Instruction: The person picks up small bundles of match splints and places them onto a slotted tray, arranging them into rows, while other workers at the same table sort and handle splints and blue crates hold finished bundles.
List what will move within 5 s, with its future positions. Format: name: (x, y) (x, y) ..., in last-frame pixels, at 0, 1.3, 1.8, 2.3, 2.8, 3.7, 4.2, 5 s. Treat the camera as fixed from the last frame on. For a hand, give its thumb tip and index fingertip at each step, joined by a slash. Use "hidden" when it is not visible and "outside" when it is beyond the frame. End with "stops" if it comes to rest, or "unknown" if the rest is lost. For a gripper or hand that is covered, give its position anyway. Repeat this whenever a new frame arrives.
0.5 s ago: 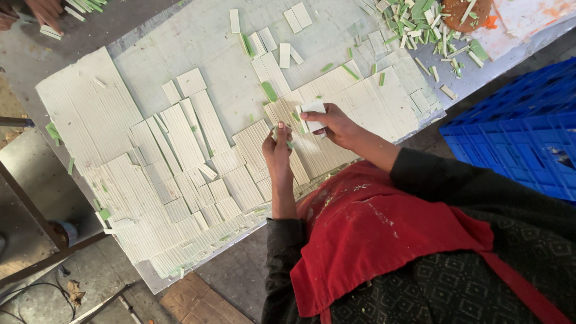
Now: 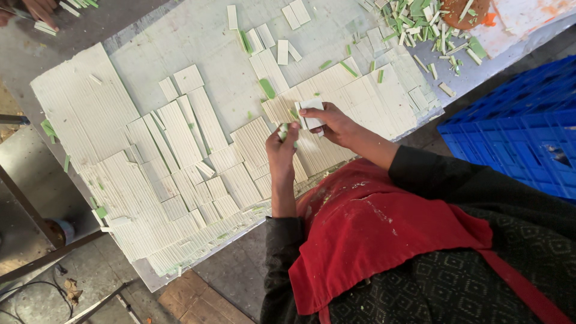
white scored slab of splints: (312, 115) (303, 120) (306, 122) (305, 124) (306, 124) (312, 112) (310, 116) (312, 118)
left hand: (292, 124)/(297, 128) (293, 123)/(291, 124) (292, 123)/(294, 124) (293, 123)/(294, 126) (288, 124)/(293, 125) (298, 127)/(290, 128) (279, 125)/(291, 129) (287, 129)/(293, 126)
right hand: (304, 112)/(304, 113) (301, 123)/(303, 122) (304, 124)/(304, 123) (303, 127)/(304, 127) (303, 123)/(301, 124) (312, 111)/(311, 111) stops

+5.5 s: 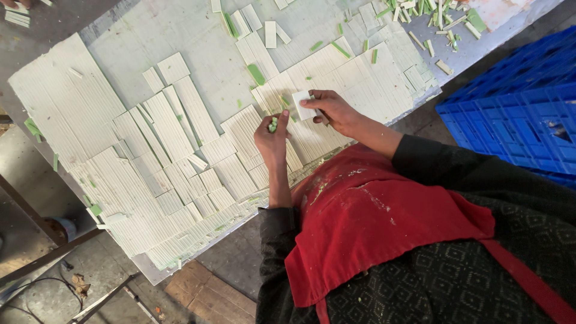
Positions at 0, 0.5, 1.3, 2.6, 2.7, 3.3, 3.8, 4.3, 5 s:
white scored slab of splints: (304, 104) (301, 106) (299, 111) stops
left hand: (284, 112)/(284, 118) (261, 113)/(276, 122) (291, 114)/(290, 114) (291, 114)/(292, 114) (290, 115)/(292, 115) (292, 114)/(291, 117) stops
right hand: (304, 103)/(301, 101) (302, 104)/(299, 103) (299, 110)/(304, 110) (301, 112)/(301, 115) (301, 112)/(300, 113) (301, 107)/(296, 109) (302, 110)/(299, 109) stops

